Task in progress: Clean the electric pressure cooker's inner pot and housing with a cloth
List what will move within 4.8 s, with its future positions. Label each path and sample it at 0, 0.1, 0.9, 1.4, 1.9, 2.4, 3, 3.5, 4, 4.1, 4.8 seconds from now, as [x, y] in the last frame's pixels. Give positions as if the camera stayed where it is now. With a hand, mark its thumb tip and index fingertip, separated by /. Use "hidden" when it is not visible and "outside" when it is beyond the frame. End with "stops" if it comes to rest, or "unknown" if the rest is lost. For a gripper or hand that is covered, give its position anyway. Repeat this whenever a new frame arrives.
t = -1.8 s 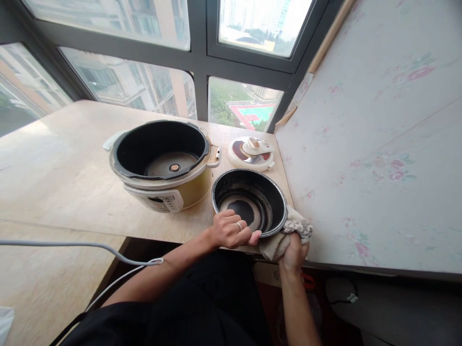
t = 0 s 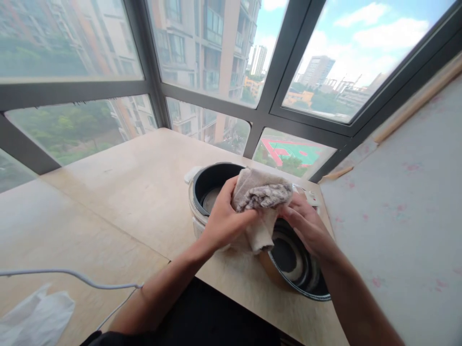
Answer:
beige patterned cloth: [260, 202] [230, 174] [251, 182] [252, 200] [224, 205] [212, 199] [220, 182] [236, 202] [235, 212] [229, 212] [239, 214]
left hand: [258, 210]/[249, 181] [231, 177]/[221, 158] [252, 190]/[246, 176] [244, 210]/[252, 204] [212, 203]/[225, 204] [208, 192]/[214, 200] [222, 186]/[216, 188] [244, 195]/[240, 199] [232, 203]/[239, 211] [223, 204]/[230, 211] [240, 217]/[242, 210]
right hand: [282, 208]/[273, 193] [283, 196]/[276, 186] [269, 189]/[267, 186] [273, 188]/[269, 187] [269, 192]/[264, 189] stops

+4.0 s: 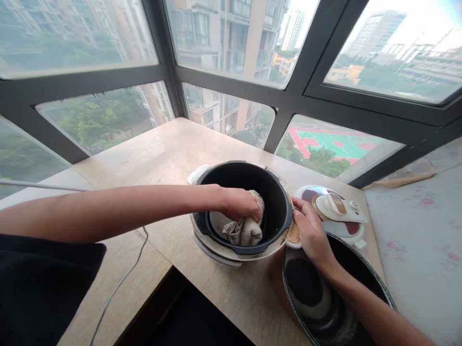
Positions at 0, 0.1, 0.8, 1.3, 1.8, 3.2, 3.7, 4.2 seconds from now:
beige patterned cloth: [245, 225] [238, 224] [251, 227] [246, 193] [235, 222] [231, 198] [188, 160] [194, 177]
left hand: [242, 214]/[250, 224] [231, 213]/[240, 223] [251, 232]/[255, 221] [242, 187]/[245, 186] [231, 223]/[236, 221] [224, 195]/[226, 192] [194, 157]/[190, 157] [191, 178]/[189, 176]

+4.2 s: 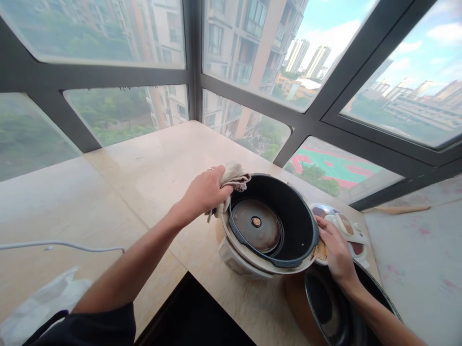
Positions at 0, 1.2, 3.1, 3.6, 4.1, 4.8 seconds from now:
beige patterned cloth: [230, 185] [339, 311] [205, 216] [227, 180] [215, 201] [202, 237]
electric pressure cooker housing: [266, 226] [266, 226] [266, 223] [274, 228] [274, 232] [267, 234]
left hand: [227, 185]/[224, 183] [342, 321]/[343, 306] [209, 214]/[211, 206] [228, 188]/[229, 183] [215, 206]/[218, 199] [211, 251]/[202, 246]
right hand: [317, 225]/[311, 217] [338, 229]/[316, 228] [293, 190]/[292, 187] unknown

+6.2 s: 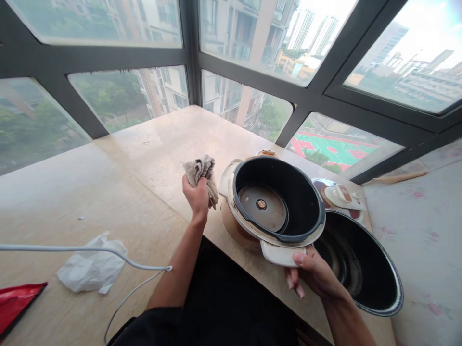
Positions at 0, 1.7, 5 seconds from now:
beige patterned cloth: [202, 177] [224, 164] [221, 168]
electric pressure cooker housing: [273, 205] [269, 205] [268, 178]
left hand: [205, 178]/[199, 174] [221, 157]/[223, 158] [222, 151]/[225, 153]
right hand: [290, 255]/[288, 284] [291, 252]/[286, 245] [301, 161]/[302, 159]

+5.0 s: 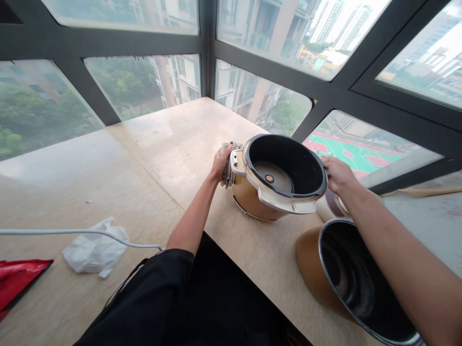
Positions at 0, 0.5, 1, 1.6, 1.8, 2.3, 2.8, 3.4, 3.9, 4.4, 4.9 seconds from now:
beige patterned cloth: [228, 163] [229, 170] [239, 200] [231, 163] [230, 165] [227, 169] [217, 182] [221, 147] [227, 161] [318, 223] [400, 271]
left hand: [231, 145]/[233, 148] [239, 156]/[239, 157] [245, 198]/[230, 182] [236, 152]/[231, 150] unknown
right hand: [316, 163]/[318, 161] [308, 149]/[305, 146] [291, 141]/[285, 138] [278, 235]/[265, 243] [281, 202]/[260, 208] [273, 205]/[262, 206] [302, 225]/[295, 237] [322, 200]/[320, 206] [336, 213]/[332, 203] [312, 292]/[326, 212] [387, 269]/[380, 231]

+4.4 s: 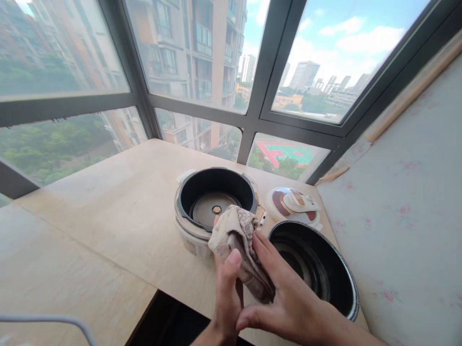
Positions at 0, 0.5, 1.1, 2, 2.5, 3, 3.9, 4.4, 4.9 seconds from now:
beige patterned cloth: [240, 245] [308, 261] [298, 213] [261, 175] [277, 192] [286, 209] [302, 215] [293, 204] [257, 243]
left hand: [227, 248]/[224, 222] [279, 303]/[283, 243] [258, 253]/[262, 242] [219, 232]/[225, 225] [219, 235]/[233, 229] [220, 234]/[232, 231] [223, 232]/[229, 230] [221, 236]/[227, 235] [181, 223]/[183, 220]
right hand: [237, 326]/[243, 232] [297, 265]/[293, 229] [292, 202]/[288, 191] [252, 170]/[247, 166] [264, 183]/[260, 183] [269, 196]/[263, 195] [285, 203]/[282, 203] [297, 208]/[290, 185] [266, 237]/[250, 230]

